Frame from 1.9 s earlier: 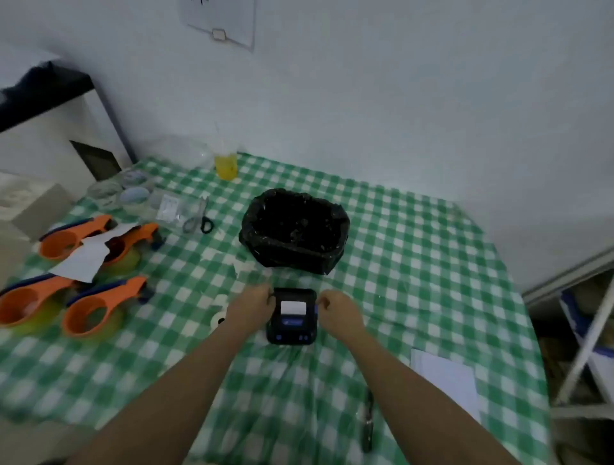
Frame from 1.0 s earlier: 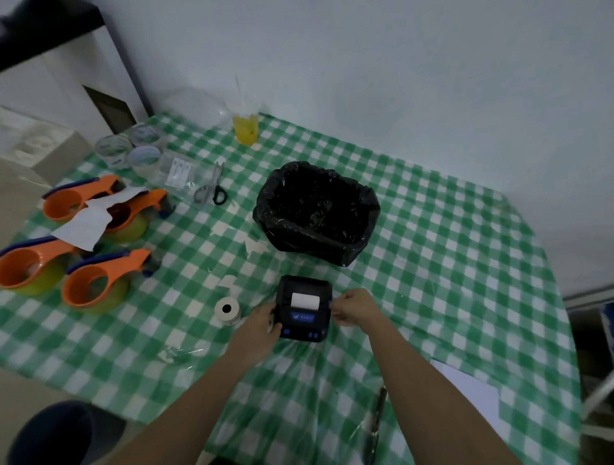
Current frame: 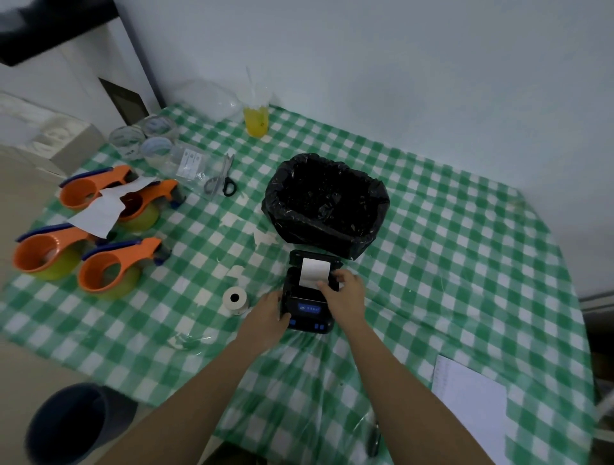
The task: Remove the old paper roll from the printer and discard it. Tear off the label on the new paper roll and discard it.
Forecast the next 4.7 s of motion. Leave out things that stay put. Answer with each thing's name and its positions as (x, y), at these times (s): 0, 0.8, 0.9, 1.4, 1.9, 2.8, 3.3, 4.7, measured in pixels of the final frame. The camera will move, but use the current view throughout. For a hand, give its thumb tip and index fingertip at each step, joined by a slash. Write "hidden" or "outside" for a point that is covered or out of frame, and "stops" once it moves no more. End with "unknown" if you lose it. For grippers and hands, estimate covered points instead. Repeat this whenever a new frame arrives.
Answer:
old white paper roll: (314, 274) (354, 170) (343, 184) (351, 210) stops
new white paper roll: (235, 299) (236, 293) (236, 293) (237, 289) (250, 295) (315, 267) (322, 266) (338, 268)
small red-bordered label: hidden hidden hidden hidden hidden (322, 253) (329, 252) (343, 250)
left hand: (287, 312)/(284, 292) (283, 253)/(285, 244) (279, 252)/(283, 244) (252, 316)/(248, 273) (250, 301)/(254, 277) (316, 255)/(323, 239) (322, 263)/(332, 247) (333, 246)/(333, 249)
right hand: (319, 282)/(329, 274) (360, 178)/(360, 176) (345, 200)/(353, 189) (320, 252)/(307, 244) (307, 275)/(294, 271) (333, 246)/(318, 250) (321, 273)/(321, 251) (342, 271)/(337, 248)

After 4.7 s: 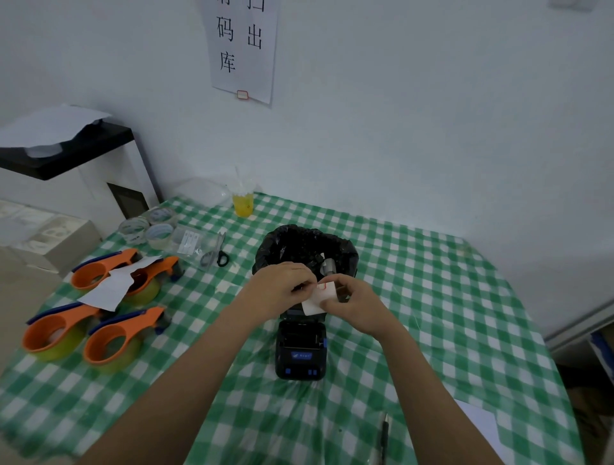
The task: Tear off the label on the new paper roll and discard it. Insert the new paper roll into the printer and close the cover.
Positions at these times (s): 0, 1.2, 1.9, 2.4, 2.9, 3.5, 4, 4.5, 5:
new white paper roll: (319, 298) (313, 299) (310, 299) (321, 294) (332, 284) (334, 284) (323, 303) (304, 335) (304, 336)
small red-bordered label: (321, 286) (314, 284) (310, 279) (300, 259) (304, 254) (310, 265) stops
left hand: (313, 282)/(314, 286) (313, 280)/(314, 287) (305, 270)/(307, 278) (301, 254)/(298, 259) (303, 246)/(303, 243) (313, 247)/(311, 237) (317, 296)/(319, 288) (294, 325)/(291, 327) (293, 331)/(290, 336)
right hand: (322, 303)/(317, 286) (315, 310)/(312, 285) (313, 309)/(310, 277) (324, 302)/(329, 285) (333, 288)/(340, 273) (335, 287)/(342, 274) (324, 309)/(331, 294) (306, 341)/(312, 323) (310, 336)/(313, 329)

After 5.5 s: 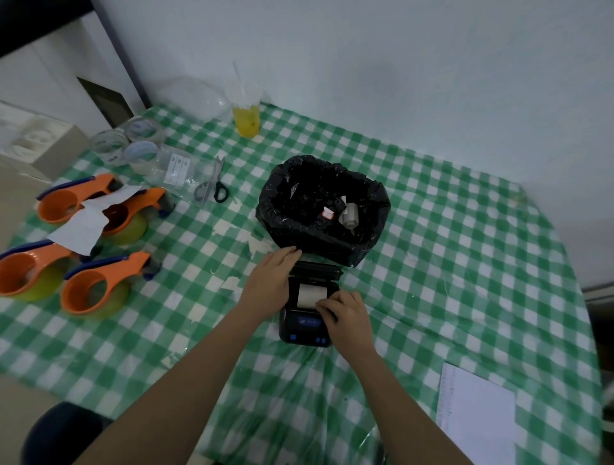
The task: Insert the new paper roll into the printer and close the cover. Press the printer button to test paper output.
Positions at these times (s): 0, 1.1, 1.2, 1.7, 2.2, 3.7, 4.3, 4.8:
new white paper roll: (312, 296) (308, 314) (313, 307) stops
left hand: (283, 273)/(297, 252) (295, 294)/(301, 285) (296, 296)/(300, 285) (296, 293)/(278, 281) (297, 296)/(283, 280) (293, 340)/(283, 318) stops
right hand: (321, 304)/(321, 306) (319, 318)/(321, 319) (329, 304)/(329, 319) (327, 301)/(350, 299) (328, 302)/(347, 311) (351, 344)/(343, 356) (345, 341)/(339, 355) (333, 340)/(336, 332)

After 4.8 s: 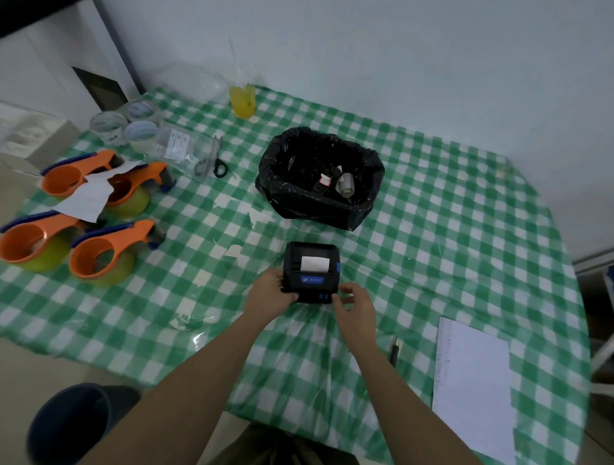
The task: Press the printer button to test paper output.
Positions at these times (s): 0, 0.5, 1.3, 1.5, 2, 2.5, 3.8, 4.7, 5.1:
black portable printer: (312, 272) (311, 273) (311, 273) (311, 274) (310, 278) (306, 291) (309, 287) stops
left hand: (296, 295)/(284, 277) (296, 296)/(285, 279) (298, 296)/(286, 279) (297, 297)/(287, 281) (297, 298)/(290, 293) (295, 305)/(287, 300) (279, 277)/(285, 267) stops

